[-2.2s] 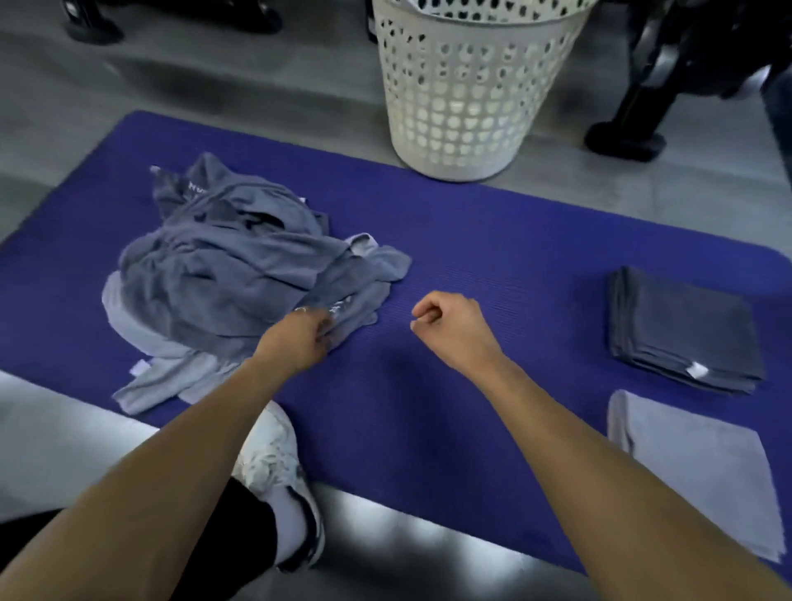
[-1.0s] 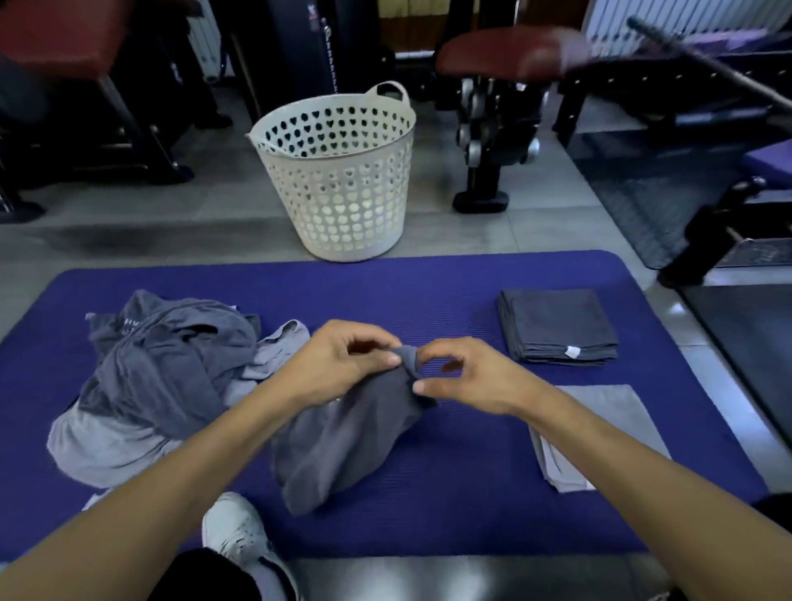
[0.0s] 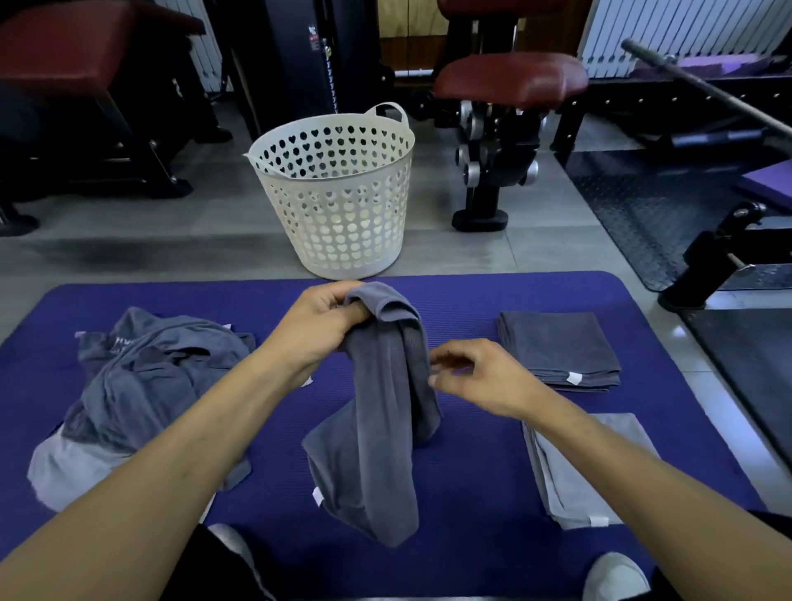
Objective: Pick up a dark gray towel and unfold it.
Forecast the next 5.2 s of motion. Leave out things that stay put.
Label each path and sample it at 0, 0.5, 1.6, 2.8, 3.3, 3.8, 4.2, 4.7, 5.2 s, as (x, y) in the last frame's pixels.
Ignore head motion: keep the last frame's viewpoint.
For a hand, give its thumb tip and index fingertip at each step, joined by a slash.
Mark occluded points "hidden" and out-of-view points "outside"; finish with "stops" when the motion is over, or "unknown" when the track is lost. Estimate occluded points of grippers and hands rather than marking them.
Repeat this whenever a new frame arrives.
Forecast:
dark gray towel with white logo: (375, 421) (392, 436) (408, 456) (400, 431) (429, 429) (418, 464) (407, 490) (409, 487) (427, 513)
left hand: (375, 304)/(392, 300) (384, 348)/(383, 306) (434, 392)/(425, 353) (373, 357)/(413, 350) (380, 385)/(374, 382) (381, 463)/(371, 453) (405, 430)/(403, 441) (385, 436)/(394, 444) (377, 438)/(381, 445)
right hand: (429, 378)/(424, 370) (431, 338)/(425, 344) (436, 354)/(424, 359) (453, 423)/(456, 386) (478, 344)/(477, 343) (470, 426)/(464, 403) (441, 438)/(430, 396) (483, 457)/(476, 447) (463, 446)/(463, 439)

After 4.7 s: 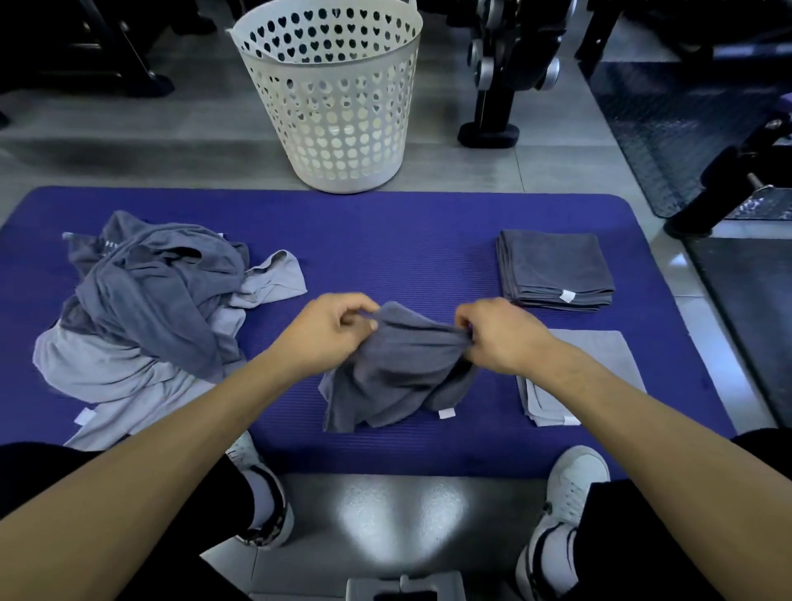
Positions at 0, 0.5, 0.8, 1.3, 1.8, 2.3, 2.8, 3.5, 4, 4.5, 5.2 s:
dark gray towel with white logo: (396, 369) (414, 405) (413, 403) (404, 385) (411, 419) (442, 409) (446, 391) (462, 390) (455, 380) (452, 406) (457, 388)
left hand: (374, 321)/(383, 327) (369, 339)/(372, 345) (379, 321)/(372, 323) (382, 314)/(391, 310) (399, 353)/(408, 348) (454, 360)/(447, 357) (447, 330)/(439, 337) (461, 353)/(451, 347) (444, 301)/(446, 305) (449, 339)/(459, 338) (422, 358)/(424, 342)
right hand: (470, 347)/(463, 338) (452, 343)/(452, 336) (454, 338)/(453, 333) (430, 277)/(433, 311) (456, 345)/(458, 354) (538, 330)/(537, 336) (540, 309)/(533, 308) (531, 297)/(526, 291) (506, 307)/(505, 288) (482, 332)/(493, 334) (524, 316)/(532, 320)

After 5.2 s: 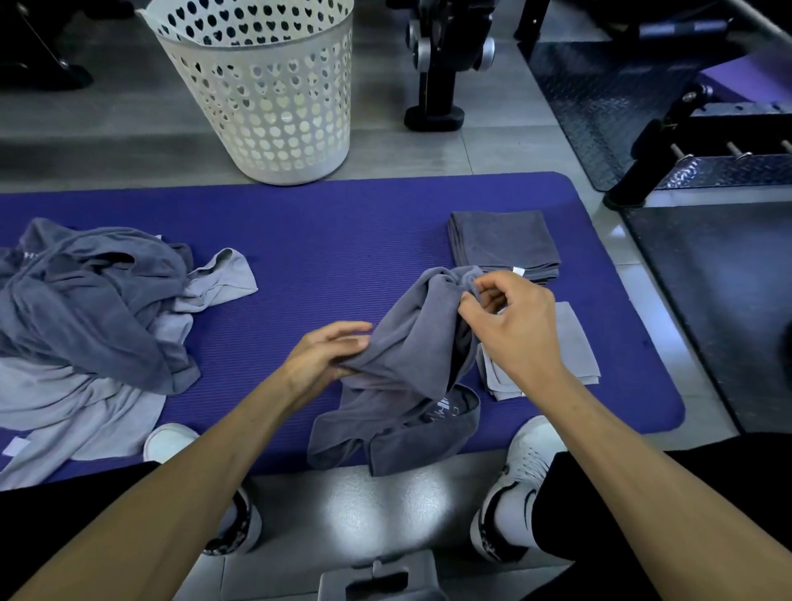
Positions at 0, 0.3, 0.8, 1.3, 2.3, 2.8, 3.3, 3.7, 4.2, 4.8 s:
dark gray towel with white logo: (406, 372) (406, 378) (394, 376) (354, 286) hidden outside outside outside (323, 210) (347, 339)
left hand: (371, 345)/(373, 330) (367, 366)/(369, 355) (291, 297)/(298, 300) outside unknown
right hand: (464, 294)/(471, 297) (464, 299)/(471, 303) (450, 282)/(445, 284) outside unknown

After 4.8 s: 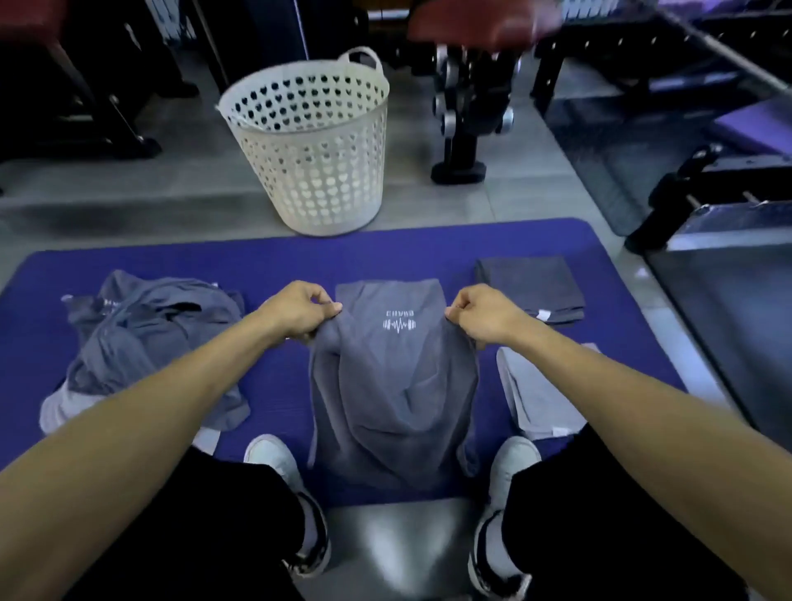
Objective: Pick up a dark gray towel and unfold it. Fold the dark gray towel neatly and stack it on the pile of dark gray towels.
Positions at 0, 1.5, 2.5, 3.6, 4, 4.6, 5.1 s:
dark gray towel with white logo: (394, 387) (403, 355) (399, 347) (396, 355) (395, 358) (406, 360) (410, 356)
left hand: (342, 303)/(332, 316) (403, 300)/(412, 286) (344, 299)/(348, 294) (340, 286)/(338, 288) (340, 287)/(338, 290) (391, 307)/(389, 306) (397, 297)/(394, 296)
right hand: (448, 307)/(456, 323) (428, 278)/(438, 283) (405, 301)/(394, 302) (399, 298)/(392, 299) (403, 302)/(392, 298) (451, 322)/(442, 307) (449, 296)/(449, 298)

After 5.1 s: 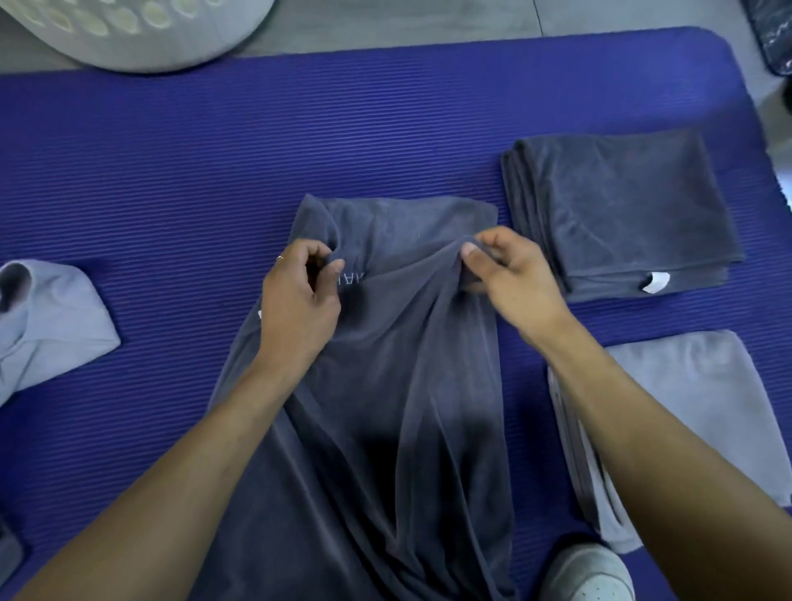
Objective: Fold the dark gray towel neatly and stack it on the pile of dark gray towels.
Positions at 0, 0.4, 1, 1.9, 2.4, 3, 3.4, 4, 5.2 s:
dark gray towel with white logo: (377, 409) (389, 394) (387, 392) (389, 384) (390, 389) (372, 419) outside hidden outside
left hand: (338, 259)/(332, 258) (360, 244)/(355, 245) (354, 243)/(348, 240) (357, 249)/(351, 247) (359, 249)/(353, 250) (351, 257)/(347, 252) outside unknown
right hand: (462, 250)/(461, 257) (492, 224)/(480, 232) (484, 202)/(487, 209) (483, 201)/(489, 215) (496, 214)/(488, 215) (471, 221)/(476, 211) unknown

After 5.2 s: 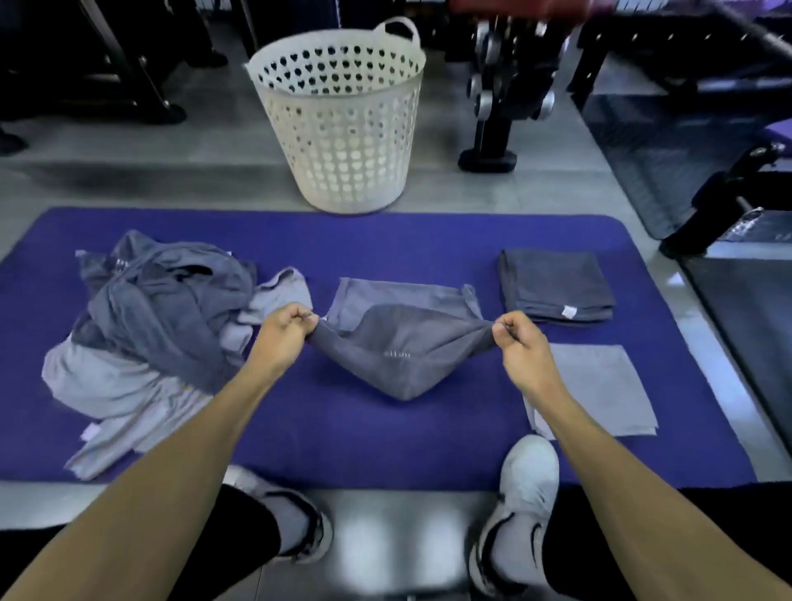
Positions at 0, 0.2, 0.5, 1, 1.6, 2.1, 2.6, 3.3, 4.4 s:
dark gray towel with white logo: (402, 337) (393, 384) (396, 386) (400, 406) (405, 398) (411, 390) (411, 389) (413, 376) (385, 374)
left hand: (312, 322)/(313, 330) (308, 368)/(303, 376) (339, 404)/(338, 409) (405, 370)/(403, 371) (444, 360)/(439, 321) (445, 362)/(441, 321) (444, 361)/(441, 322) (434, 342)/(436, 320) (314, 310)/(312, 309)
right hand: (497, 327)/(495, 337) (484, 380)/(481, 388) (463, 404)/(463, 411) (491, 359)/(492, 367) (473, 314)/(467, 303) (481, 321)/(477, 313) (477, 321)/(481, 316) (475, 307)/(475, 303) (353, 311)/(354, 305)

